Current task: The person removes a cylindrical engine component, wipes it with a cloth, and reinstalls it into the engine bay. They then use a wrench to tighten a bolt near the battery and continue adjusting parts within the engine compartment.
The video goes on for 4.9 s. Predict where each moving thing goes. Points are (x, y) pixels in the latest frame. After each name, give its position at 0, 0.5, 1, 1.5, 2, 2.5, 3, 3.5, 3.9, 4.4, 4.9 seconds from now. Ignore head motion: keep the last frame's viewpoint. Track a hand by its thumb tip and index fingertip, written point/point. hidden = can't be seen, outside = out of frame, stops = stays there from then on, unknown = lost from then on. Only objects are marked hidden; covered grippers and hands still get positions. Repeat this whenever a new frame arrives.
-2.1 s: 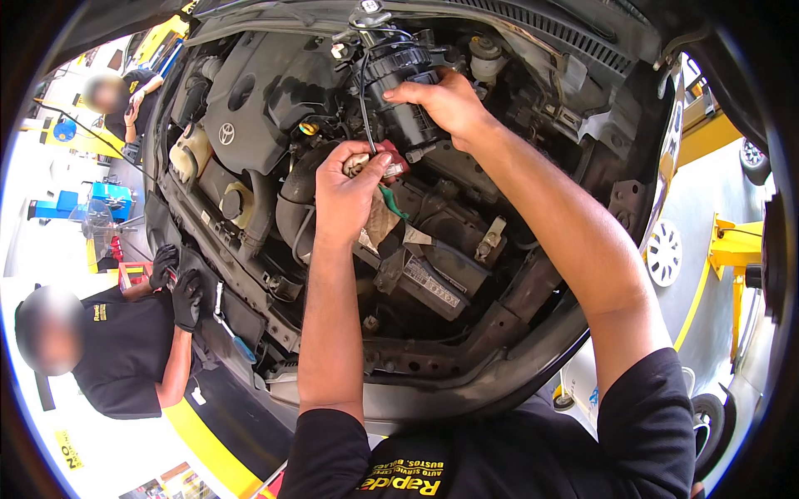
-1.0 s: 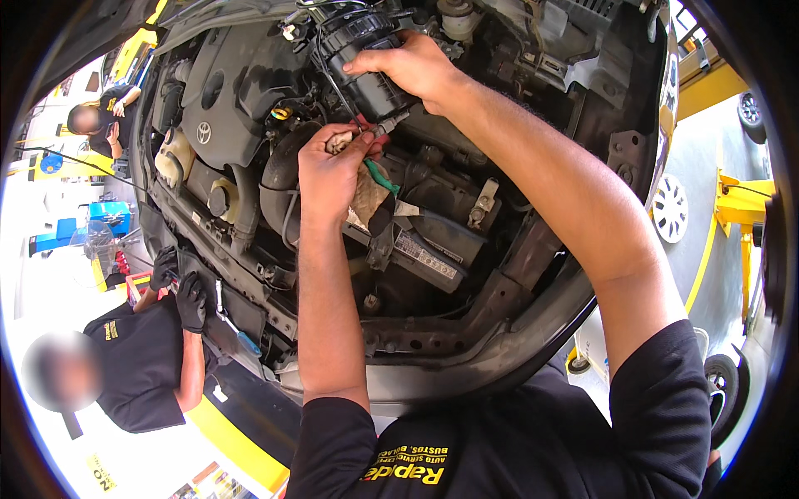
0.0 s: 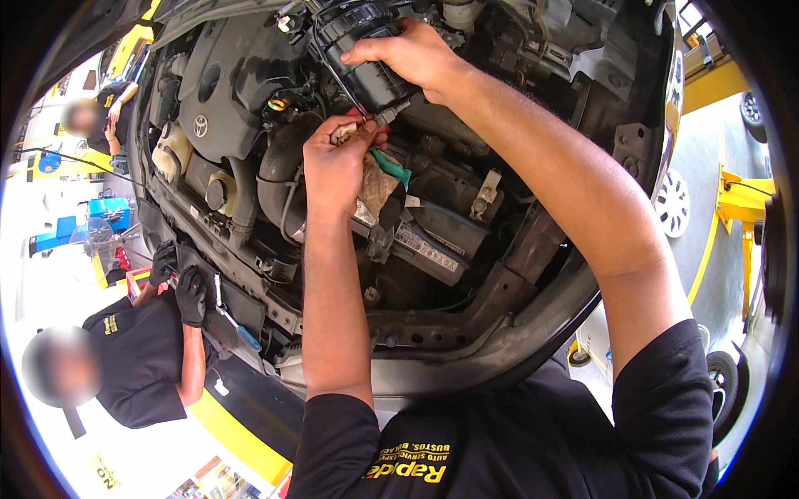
black cylindrical fuel filter housing: (362, 50) (362, 55) (364, 54) (369, 51) (376, 46) (380, 45) (379, 47) (382, 66) (386, 63) (384, 59) (378, 53)
dirty beige and green cloth: (378, 177) (389, 173) (386, 172) (401, 170) (400, 171) (391, 152) (399, 159) (401, 173) (402, 168) (373, 132) (363, 132)
left hand: (373, 125)/(370, 120) (363, 116)/(368, 119) (372, 116)/(370, 120) (372, 114)/(376, 121) (389, 127)/(381, 118) (392, 126)/(382, 115) (393, 119)/(386, 127) (385, 115)/(386, 118) (387, 123)/(380, 115) (386, 128)/(383, 108) (378, 124)/(371, 110)
right hand: (349, 61)/(364, 49) (348, 55)/(359, 47) (346, 50)/(356, 51) (352, 50)/(360, 47) (373, 48)/(374, 38) (379, 46)/(374, 39) (380, 47)/(374, 41) (363, 49)/(365, 52) (366, 47)/(367, 50) (366, 42)/(361, 49) (360, 34)/(358, 41)

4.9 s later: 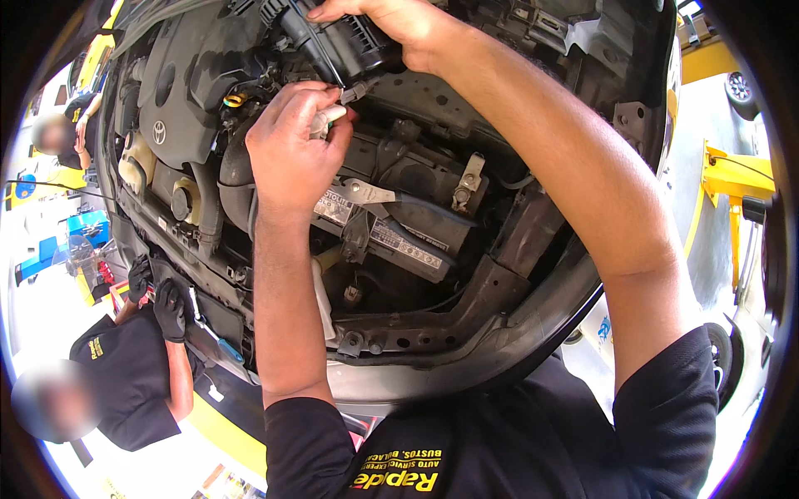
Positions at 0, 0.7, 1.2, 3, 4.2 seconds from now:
black cylindrical fuel filter housing: (340, 30) (336, 21) (326, 11) (346, 13) outside
dirty beige and green cloth: (326, 121) (331, 123) (334, 127) (345, 128) (387, 131)
left hand: (343, 111)/(332, 95) (330, 109)/(327, 101) (334, 95)/(315, 83) (359, 101)/(336, 98) (376, 88)/(377, 79)
right hand: (318, 10)/(316, 18) outside/(309, 13) outside/(306, 6) outside/(342, 6) outside/(365, 3)

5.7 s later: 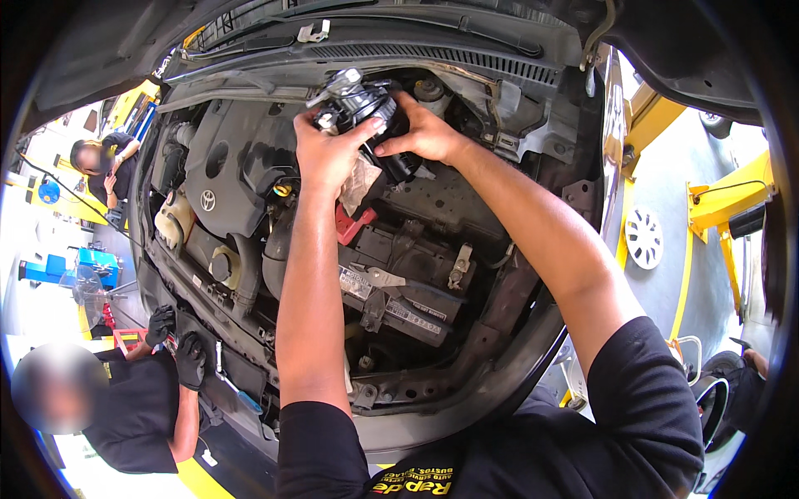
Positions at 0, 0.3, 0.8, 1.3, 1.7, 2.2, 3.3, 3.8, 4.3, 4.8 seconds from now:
black cylindrical fuel filter housing: (370, 117) (349, 118) (343, 139) (322, 122) (353, 135) (361, 129) (353, 126) (357, 129) (356, 134) (363, 126)
dirty beige and green cloth: (358, 182) (360, 191) (373, 211) (312, 207) hidden hidden hidden hidden hidden hidden
left hand: (373, 122)/(327, 109) (363, 130)/(313, 123) (365, 160)/(311, 158) (344, 150)/(284, 105) (377, 167)/(315, 123) (377, 154)/(323, 105) (371, 157)/(327, 108) (383, 161)/(333, 108) (380, 162)/(331, 110) (384, 153)/(333, 101)
right hand: (377, 154)/(376, 110) (374, 163)/(373, 96) (383, 180)/(353, 108) (368, 157)/(338, 89) (390, 152)/(360, 105) (393, 156)/(375, 101) (400, 141)/(396, 114) (335, 76)/(347, 87) (338, 83)/(348, 90) (416, 141)/(424, 122)

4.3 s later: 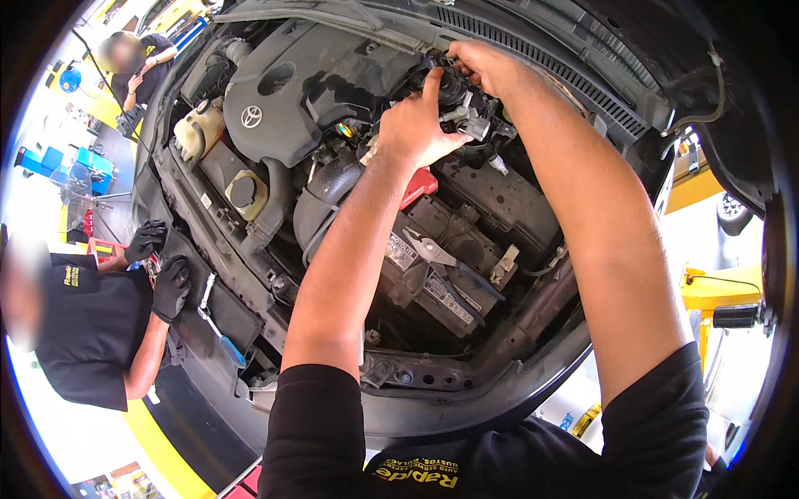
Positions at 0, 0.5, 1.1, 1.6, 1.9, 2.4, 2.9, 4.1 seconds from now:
black cylindrical fuel filter housing: (458, 102) (468, 97) (461, 103) (463, 102) (464, 100) (471, 91) (469, 93) (469, 112)
dirty beige and green cloth: hidden hidden hidden hidden hidden (420, 138) (413, 134) (392, 228)
left hand: (463, 138)/(435, 71) (472, 131)/(446, 63) (466, 132)/(443, 68) (462, 130)/(456, 66) (474, 130)/(453, 63) (478, 119)/(459, 55) (475, 117)/(463, 56) (451, 185)/(430, 149)
right hand: (443, 50)/(451, 61) (498, 133)/(506, 119) (475, 205)/(461, 183) (471, 205)/(454, 180) (469, 206)/(453, 178) (467, 210)/(451, 180) (467, 207)/(450, 180) (524, 112)/(536, 112)

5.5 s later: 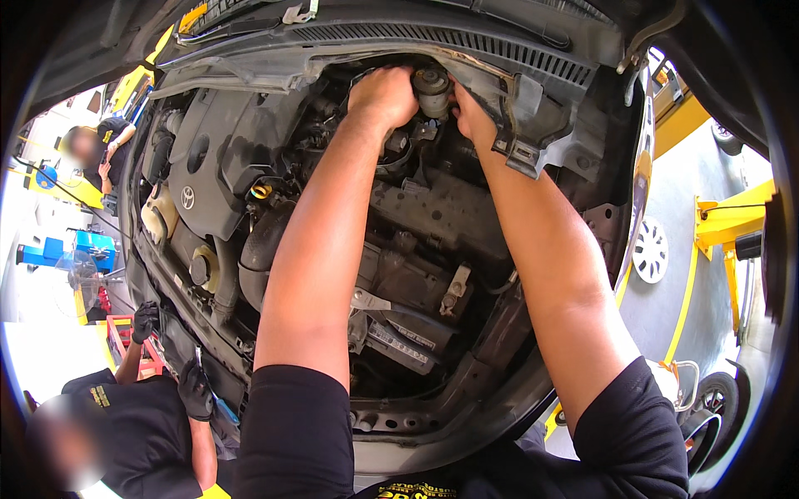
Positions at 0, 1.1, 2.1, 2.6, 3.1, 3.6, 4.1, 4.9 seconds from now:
dirty beige and green cloth: hidden (255, 279) (289, 310) (292, 336) (294, 372) (289, 371) (287, 369) (294, 386)
left hand: (408, 97)/(406, 77) (264, 205)/(267, 193) (300, 248)/(302, 234) (303, 281)/(303, 267) (300, 346)/(296, 329) (297, 344)/(290, 328) (292, 345)/(288, 330) (298, 349)/(293, 336)
right hand: (450, 71)/(449, 75) (418, 89)/(409, 73) (404, 77)/(410, 71) (402, 80)/(402, 73) (409, 76)/(406, 71) (409, 79)/(408, 72) (406, 84)/(406, 75) (416, 96)/(418, 81)

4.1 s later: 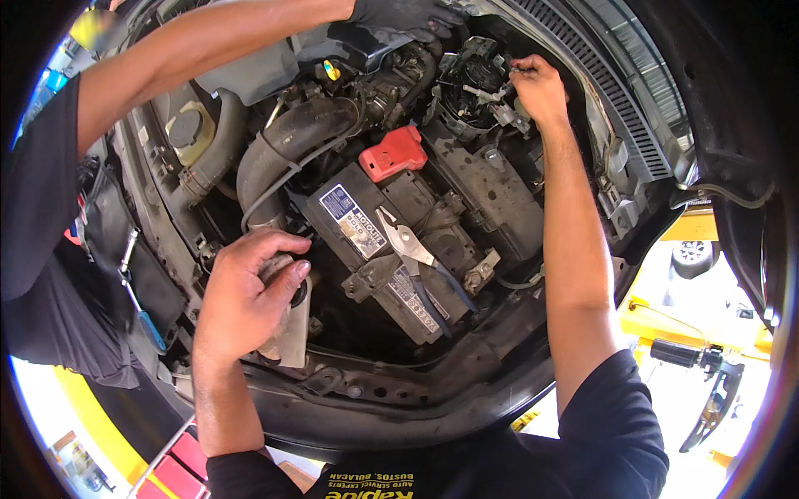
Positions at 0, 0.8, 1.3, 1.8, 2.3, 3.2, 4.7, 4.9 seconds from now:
dirty beige and green cloth: (280, 299) (282, 325) (269, 324) (275, 324) (273, 322) (279, 328) (514, 224) (466, 242)
left hand: (297, 268)/(300, 247) (310, 277)/(308, 258) (299, 279)/(296, 256) (311, 279)/(308, 259) (306, 276)/(304, 258) (312, 281)/(308, 261) (513, 388)/(511, 268) (488, 317)/(490, 231)
right hand: (511, 74)/(512, 66) (511, 88)/(516, 77) (516, 68)/(526, 94) (523, 76)/(527, 91) (524, 75)/(528, 90) (514, 94)/(517, 107) (549, 177)/(508, 182) (481, 208)/(413, 214)

